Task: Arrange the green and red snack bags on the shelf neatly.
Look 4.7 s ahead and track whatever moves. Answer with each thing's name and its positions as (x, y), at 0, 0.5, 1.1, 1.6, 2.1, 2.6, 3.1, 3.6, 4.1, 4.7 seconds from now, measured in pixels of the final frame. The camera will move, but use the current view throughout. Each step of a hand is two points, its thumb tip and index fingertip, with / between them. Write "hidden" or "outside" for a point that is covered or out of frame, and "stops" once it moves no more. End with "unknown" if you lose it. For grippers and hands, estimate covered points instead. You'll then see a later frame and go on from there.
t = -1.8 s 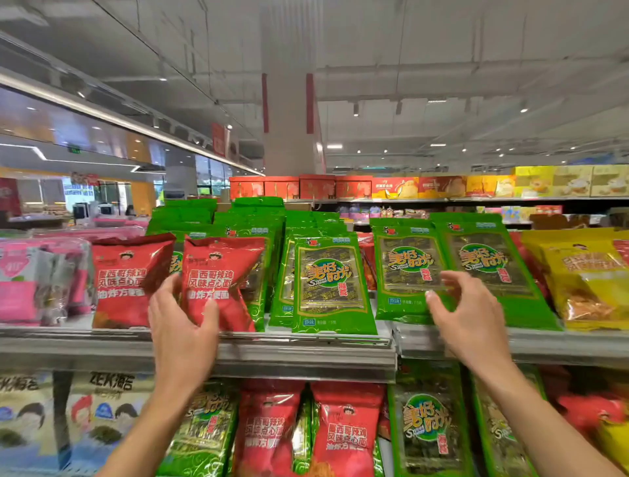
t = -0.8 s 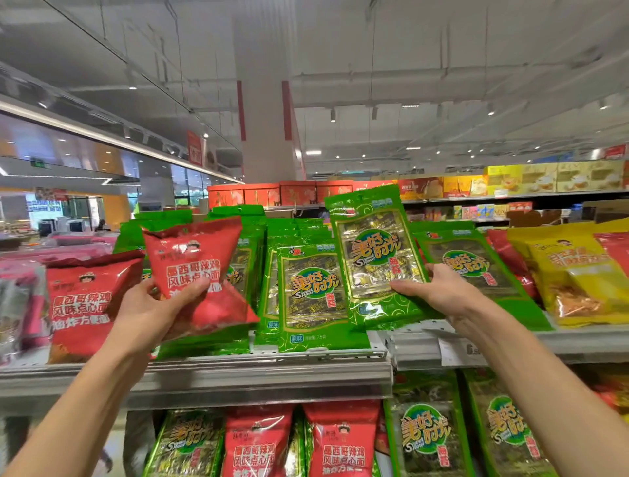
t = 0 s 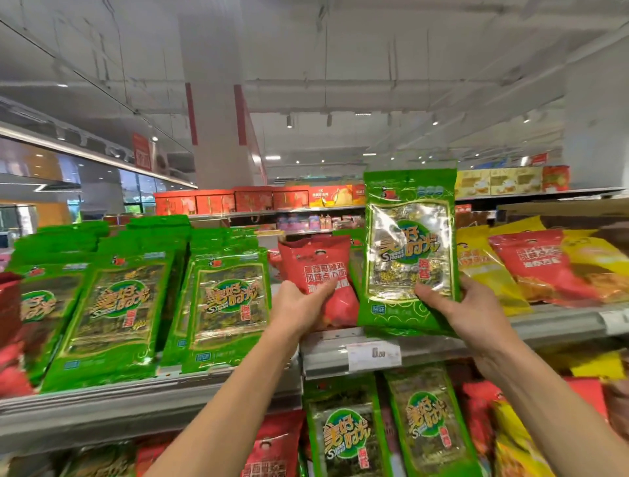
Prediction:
green seaweed pack: (410, 251) (281, 234) (121, 295) (104, 310) (135, 312) stops
red noodle snack bag: (10, 334) (10, 334) (10, 334) (10, 334) outside (72, 269) (305, 281) (320, 287) (403, 262) (401, 272)
green seaweed pack: (352, 251) (352, 251) (352, 251) (352, 251) (352, 251) (352, 251) (405, 276) (429, 251) (549, 230) (574, 240)
left hand: (336, 277)/(324, 290) (185, 324)/(185, 332) (48, 395)/(51, 388) outside outside (88, 300)/(78, 286) (335, 307)/(310, 296) (356, 304)/(320, 298) (427, 275)/(397, 265) (424, 289)/(390, 296)
right hand: (409, 286)/(428, 280) (273, 280)/(291, 271) (98, 334)/(161, 317) (81, 345)/(144, 346) (120, 343)/(140, 339) (314, 307)/(318, 308) (396, 292)/(416, 290) (398, 272)/(410, 265) (503, 256)/(509, 252) (517, 265)/(515, 258)

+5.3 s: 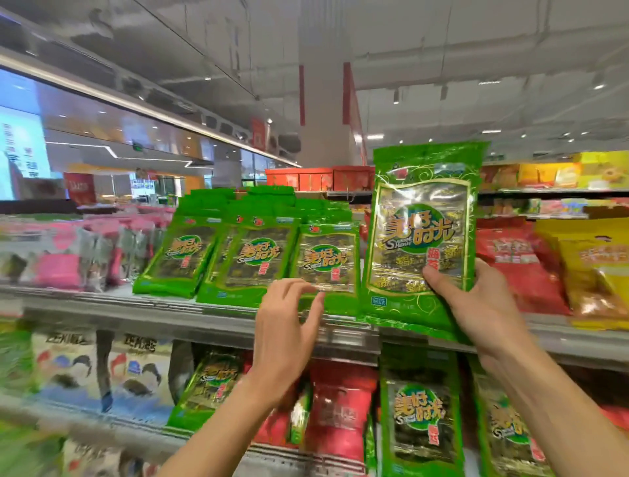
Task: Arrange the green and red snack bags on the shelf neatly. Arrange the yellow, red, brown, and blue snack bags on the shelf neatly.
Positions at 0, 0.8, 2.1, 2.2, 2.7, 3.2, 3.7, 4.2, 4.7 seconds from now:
green seaweed pack: (421, 239) (138, 235) (153, 252) (153, 252) hidden hidden hidden hidden hidden
yellow snack bag: (595, 270) (595, 270) (595, 270) (595, 270) (595, 270) (614, 271) (622, 271) outside outside
left hand: (319, 295)/(315, 291) (128, 303)/(132, 297) (343, 300)/(345, 291) (399, 306)/(401, 298) outside/(611, 291) outside/(557, 253) outside/(591, 265) outside outside
right hand: (419, 270)/(429, 262) (166, 250)/(198, 253) (424, 330)/(431, 333) (510, 356)/(518, 358) outside outside outside outside outside

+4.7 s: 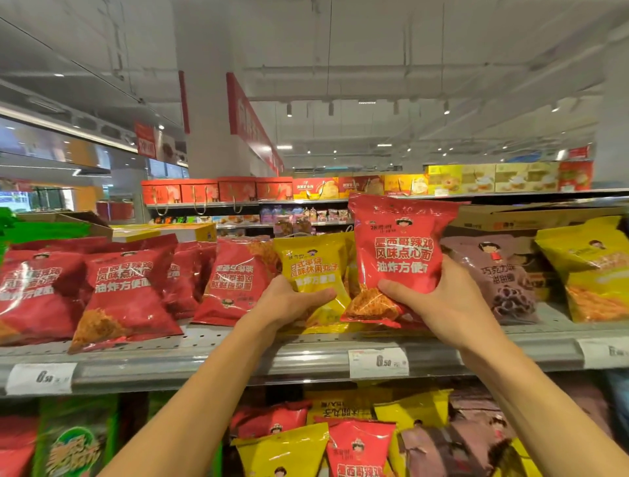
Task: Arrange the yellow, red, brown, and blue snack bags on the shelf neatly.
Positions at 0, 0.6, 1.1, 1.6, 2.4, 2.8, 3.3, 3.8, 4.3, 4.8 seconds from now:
red noodle snack bag: (399, 260) (239, 273) (222, 288) (219, 299) stops
brown chocolate ring snack bag: (494, 277) (494, 277) (494, 277) (494, 277) (484, 282) (482, 281) (577, 261) (603, 274) (609, 276) (609, 276)
yellow snack bag: (592, 269) (592, 269) (592, 269) (592, 269) (601, 267) (583, 268) outside outside (550, 250) (472, 276)
left hand: (334, 293)/(320, 301) (188, 345)/(176, 337) (184, 337)/(171, 338) (313, 321)/(306, 324) (535, 290)/(456, 266) (521, 289)/(457, 271) outside/(545, 258) outside/(555, 268) (503, 325)/(465, 321) (485, 331)/(463, 330)
right hand: (376, 285)/(399, 262) (210, 295)/(247, 274) (184, 304)/(233, 291) (382, 300)/(389, 297) (601, 279)/outside (578, 294)/(599, 273) outside outside (537, 278)/(571, 259) (466, 299)/(496, 279)

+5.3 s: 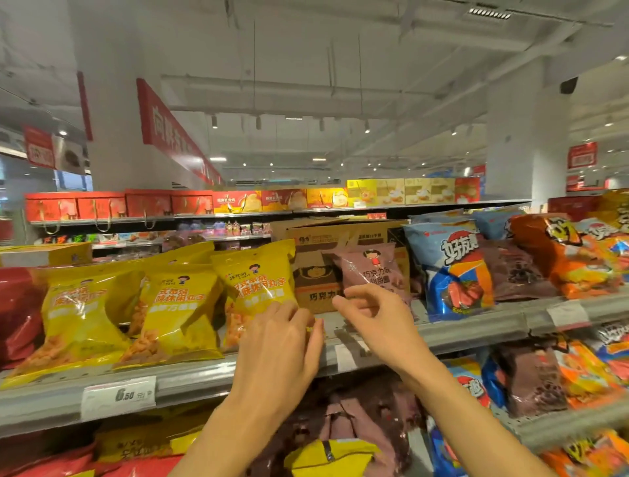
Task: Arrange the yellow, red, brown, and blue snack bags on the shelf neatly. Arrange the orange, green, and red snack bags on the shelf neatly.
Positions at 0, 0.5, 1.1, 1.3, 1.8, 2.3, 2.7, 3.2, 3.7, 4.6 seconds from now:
blue chip bag: (452, 268) (452, 268) (458, 267) (454, 265) (503, 250) (520, 259) stops
brown chocolate ring snack bag: (513, 270) (513, 270) (503, 269) (504, 262) (590, 240) (626, 249) (547, 252) (446, 267) (452, 270) hidden
orange potato stick bag: (564, 254) (564, 254) (564, 254) (564, 254) (564, 254) (564, 254) (564, 254) (564, 254) (564, 254) (594, 251)
left hand: (319, 323)/(310, 335) (479, 287)/(451, 273) (497, 274)/(468, 275) (488, 275)/(464, 274) (533, 257)/(515, 265) (559, 270)/(533, 274) (516, 306)/(491, 299) (463, 305)/(442, 307) (492, 294)/(461, 313) outside/(564, 244)
right hand: (331, 299)/(340, 293) (531, 278)/(538, 274) (493, 277)/(499, 277) (497, 273)/(509, 259) (578, 257)/(598, 241) (616, 261)/outside (554, 262)/(558, 242) (451, 281)/(464, 264) (485, 289)/(482, 267) outside

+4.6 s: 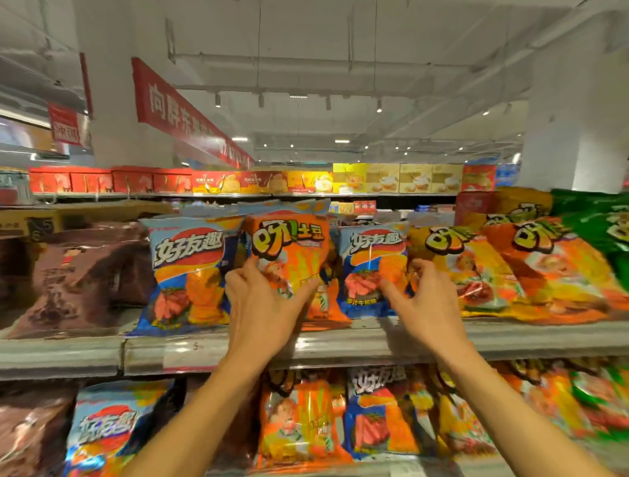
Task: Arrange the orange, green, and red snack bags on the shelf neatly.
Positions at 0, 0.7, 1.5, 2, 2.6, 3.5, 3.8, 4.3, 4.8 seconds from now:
orange potato stick bag: (293, 268) (291, 268) (372, 259) (374, 262) stops
blue chip bag: (375, 268) (370, 265) (483, 254) (466, 260) (306, 246) (279, 270) stops
yellow potato stick bag: (466, 269) (466, 269) (466, 269) (466, 269) (466, 269) (466, 269) (466, 269) (487, 268) (514, 267)
orange potato stick bag: (552, 268) (552, 268) (552, 268) (552, 268) (552, 268) (552, 268) (552, 268) (551, 266) (535, 263)
left hand: (319, 280)/(256, 254) (314, 275)/(256, 254) (398, 264)/(327, 246) (391, 268)/(344, 255) (265, 324)/(239, 317) (294, 307)/(280, 314) (423, 288)/(410, 283) (532, 266)/(442, 264) (507, 274)/(488, 289)
right hand: (379, 283)/(409, 268) (347, 279)/(368, 270) (461, 270)/(479, 254) (447, 278)/(465, 257) (287, 267)/(330, 246) (335, 266)/(347, 256) (485, 267)/(483, 269) (582, 270)/(598, 251) (548, 279)/(555, 256)

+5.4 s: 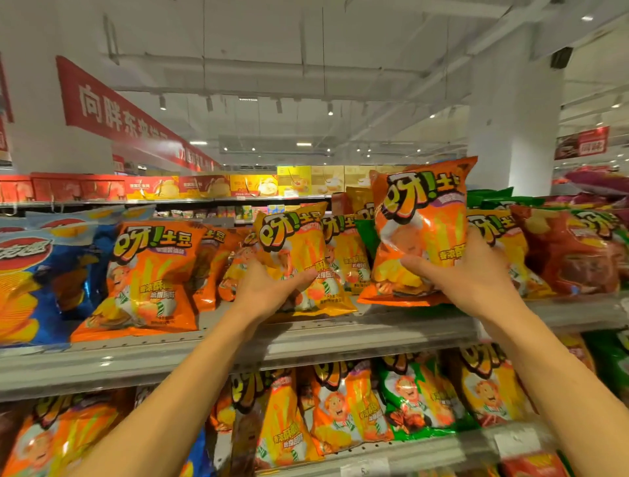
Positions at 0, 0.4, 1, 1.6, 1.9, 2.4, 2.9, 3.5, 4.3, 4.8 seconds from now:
yellow potato stick bag: (301, 260) (347, 257) (305, 263) stops
orange potato stick bag: (421, 232) (458, 249) (367, 241) (247, 271) stops
green potato stick bag: (368, 236) (368, 236) (368, 236) (368, 236) (368, 236) (368, 236) (427, 261) (426, 264) (480, 246) (486, 245)
yellow potato stick bag: (506, 251) (506, 251) (506, 251) (506, 251) (506, 251) (506, 251) (506, 251) (478, 252) (601, 231) outside
left hand: (318, 271)/(289, 273) (369, 279)/(322, 257) (307, 330)/(280, 293) (179, 332)/(164, 331) (196, 338)/(162, 339) (277, 292)/(259, 312) (460, 263)/(402, 252) (461, 269)/(437, 264) (518, 256)/(469, 231) (535, 263)/(456, 246)
right hand: (399, 259)/(435, 234) (443, 274)/(475, 249) (344, 272)/(380, 242) (218, 289)/(272, 269) (213, 288)/(273, 270) (309, 267)/(322, 264) (527, 257)/(536, 251) (475, 270)/(489, 253) (594, 253)/(607, 231) outside

